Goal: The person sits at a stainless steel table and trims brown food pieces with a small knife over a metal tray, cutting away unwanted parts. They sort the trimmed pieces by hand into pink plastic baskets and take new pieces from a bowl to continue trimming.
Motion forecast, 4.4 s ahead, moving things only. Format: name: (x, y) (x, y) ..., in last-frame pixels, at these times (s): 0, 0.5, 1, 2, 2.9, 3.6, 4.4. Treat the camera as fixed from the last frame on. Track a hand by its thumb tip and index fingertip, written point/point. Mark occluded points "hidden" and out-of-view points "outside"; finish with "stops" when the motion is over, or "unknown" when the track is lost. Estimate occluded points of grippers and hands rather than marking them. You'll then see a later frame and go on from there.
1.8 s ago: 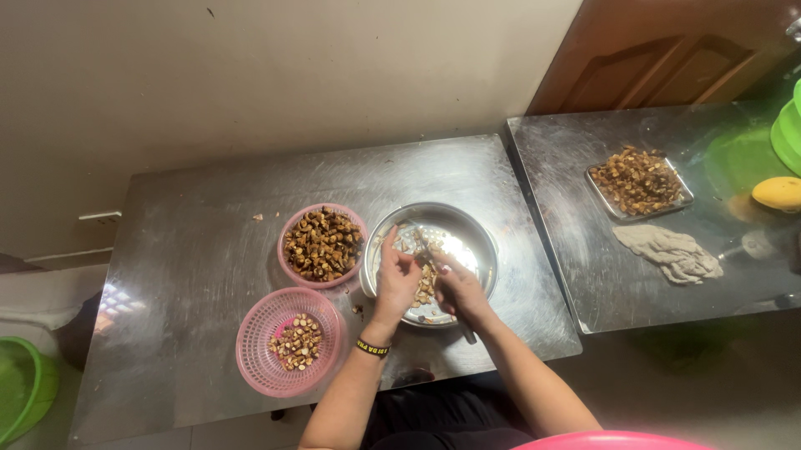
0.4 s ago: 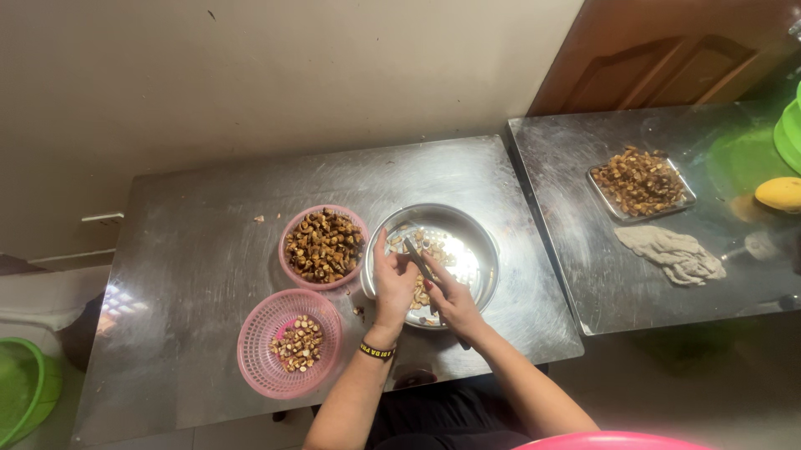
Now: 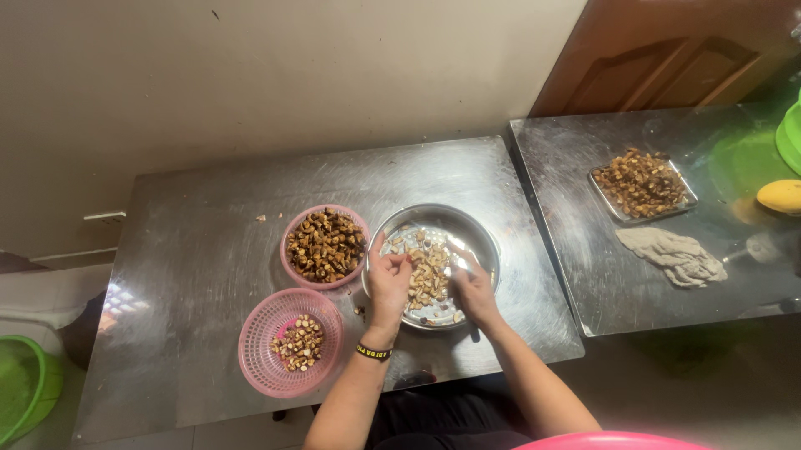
small knife: (458, 288) (471, 288) (467, 287) (381, 310) (368, 317) (383, 319) (430, 291)
brown food piece: (402, 259) (419, 260) hidden hidden hidden hidden hidden
brown food piece: hidden hidden hidden (355, 301) (352, 319) (363, 317) (406, 258)
left hand: (407, 261)/(382, 236) (422, 259)/(427, 251) (344, 236)/(333, 231) (361, 309)/(366, 285) (360, 321)/(355, 315) (363, 319)/(363, 310) (407, 253)/(414, 254)
right hand: (454, 265)/(449, 241) (462, 265)/(457, 243) (464, 265)/(449, 255) (388, 324)/(373, 289) (375, 325)/(366, 309) (380, 308)/(364, 296) (431, 276)/(418, 254)

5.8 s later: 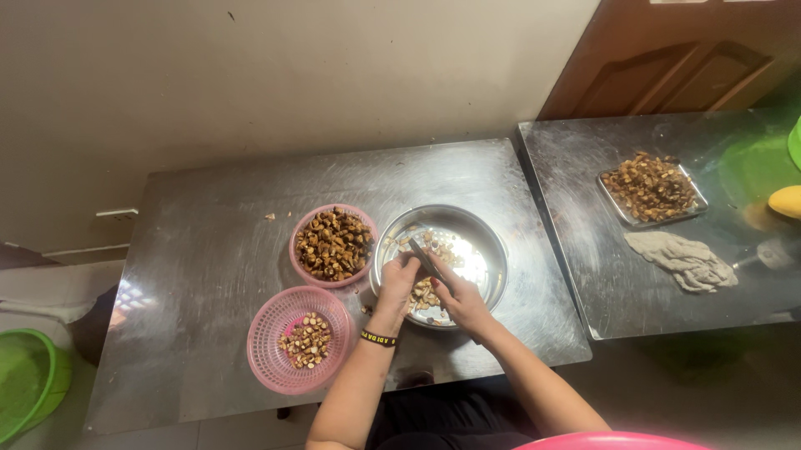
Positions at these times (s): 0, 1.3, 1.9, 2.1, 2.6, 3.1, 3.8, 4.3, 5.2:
small knife: (439, 280) (437, 280) (433, 278) (433, 278) (458, 283) (434, 278) (444, 283) stops
right hand: (434, 285)/(432, 254) (434, 281)/(430, 255) (434, 284)/(430, 253) (433, 283)/(430, 251) (456, 263)/(446, 246) (432, 283)/(429, 252) (438, 279)/(430, 249) (436, 276)/(428, 254) (444, 273)/(432, 255)

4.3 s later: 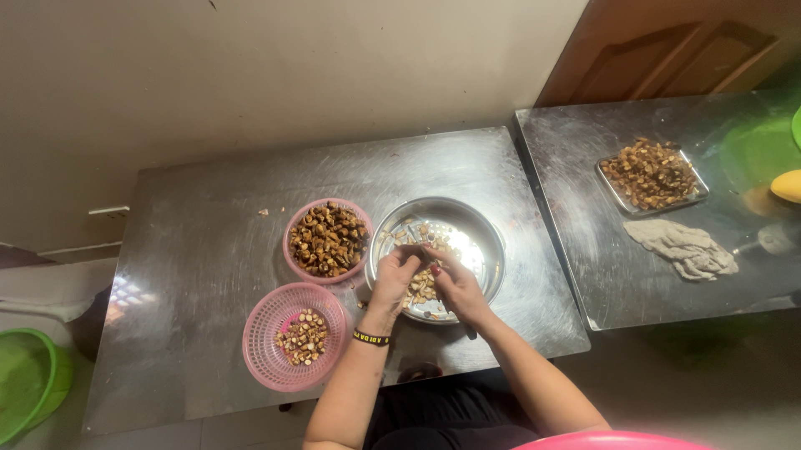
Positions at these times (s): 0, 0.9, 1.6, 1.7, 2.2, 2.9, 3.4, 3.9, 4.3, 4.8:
small knife: (443, 283) (444, 281) (431, 280) (434, 279) (461, 292) (442, 292) (460, 292) (477, 294) (457, 295) (461, 293)
brown food piece: (414, 254) (421, 258) (410, 271) (414, 271) (420, 266) (420, 274) (424, 273) (424, 268) (429, 268) (435, 272)
left hand: (420, 253)/(427, 243) (423, 259)/(427, 251) (416, 270)/(424, 266) (421, 272)/(427, 266) (416, 270)/(422, 262) (422, 277)/(429, 269) (420, 274)/(426, 263) (424, 270)/(424, 263) (430, 271)/(427, 265) (436, 275)/(433, 272)
right hand: (433, 269)/(425, 247) (442, 265)/(429, 247) (430, 289)/(428, 259) (432, 288)/(431, 263) (456, 276)/(455, 249) (437, 289)/(432, 269) (460, 271)/(440, 265) (476, 271)/(457, 274) (459, 283)/(436, 271) (462, 281)/(440, 272)

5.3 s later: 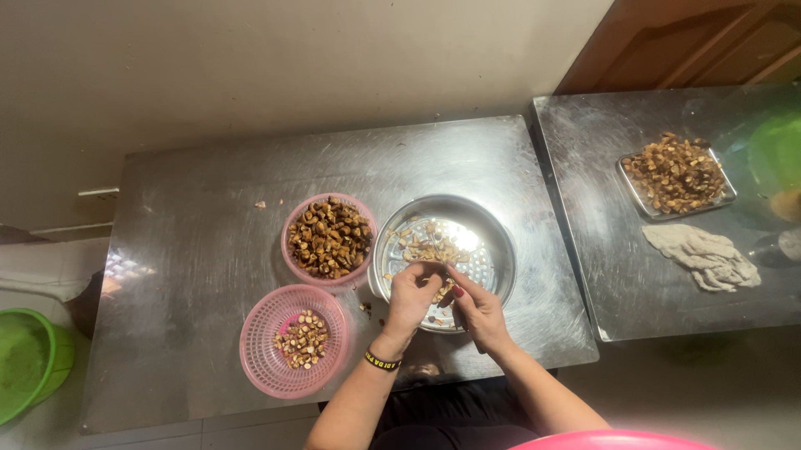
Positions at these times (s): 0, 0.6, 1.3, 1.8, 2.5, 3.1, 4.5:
small knife: (458, 304) (476, 288) (471, 287) (468, 290) (424, 299) (429, 286) (440, 284)
brown food piece: hidden hidden hidden hidden (395, 268) (409, 277) (421, 274)
left hand: (440, 274)/(445, 267) (432, 270)/(431, 261) (406, 245)/(407, 251) (350, 228)/(344, 217) (389, 280)/(393, 259) (417, 280)/(423, 262) (430, 278)/(432, 265)
right hand: (456, 289)/(447, 266) (478, 275)/(459, 268) (473, 277)/(460, 258) (469, 279)/(455, 264) (420, 295)/(411, 266) (432, 306)/(431, 269) (443, 299)/(443, 269)

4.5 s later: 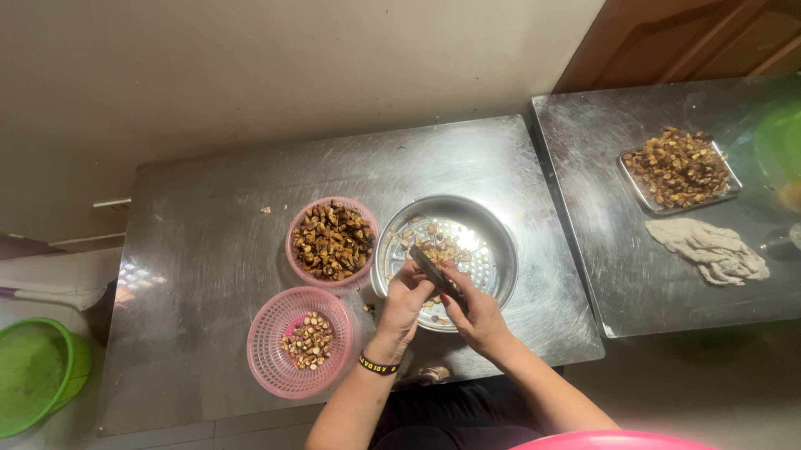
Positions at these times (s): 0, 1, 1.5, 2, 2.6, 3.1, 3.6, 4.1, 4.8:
small knife: (443, 284) (469, 295) (444, 284) (467, 287) (451, 292) (445, 286) (444, 282) (444, 286) (455, 289)
right hand: (447, 299)/(446, 269) (468, 278)/(457, 258) (449, 298)/(443, 264) (464, 279)/(460, 252) (450, 293)/(441, 268) (452, 302)/(444, 264) (448, 292)/(443, 266) (448, 301)/(440, 264) (457, 277)/(444, 264)

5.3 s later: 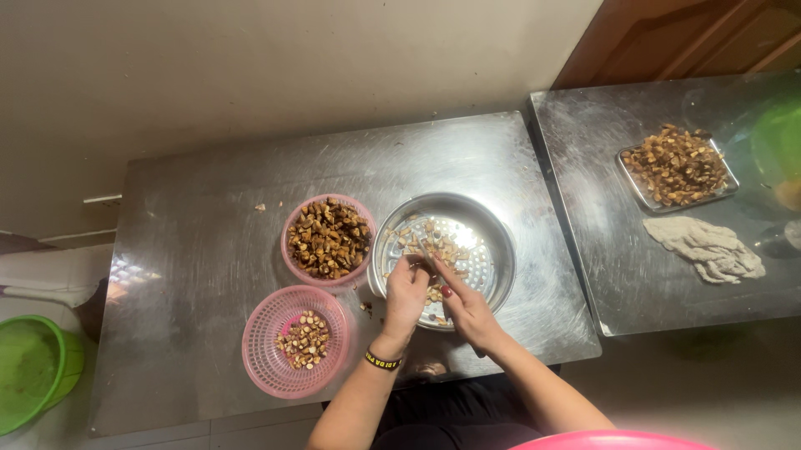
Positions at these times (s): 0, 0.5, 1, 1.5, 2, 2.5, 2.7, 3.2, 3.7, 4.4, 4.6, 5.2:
small knife: (443, 289) (442, 284) (459, 291) (442, 286) (440, 282) (464, 293) (442, 288) (441, 283) (456, 295) (469, 292) (463, 295) (417, 321)
left hand: (425, 267)/(428, 258) (426, 271)/(426, 267) (430, 268)/(433, 260) (423, 270)/(432, 263) (427, 273)/(435, 264) (417, 266)/(423, 260) (423, 267)/(431, 260) (426, 270)/(436, 260) (433, 268)/(440, 260) (397, 258)/(398, 254) (354, 251)/(344, 245) (363, 285)/(366, 277)
right hand: (444, 289)/(438, 258) (442, 293)/(438, 261) (460, 276)/(439, 266) (442, 296)/(436, 262) (439, 292)/(434, 264) (458, 281)/(455, 251) (445, 296)/(436, 262) (442, 294)/(438, 262) (456, 282)/(441, 266) (467, 280)/(454, 258) (461, 287)/(448, 263) (408, 313)/(391, 280)

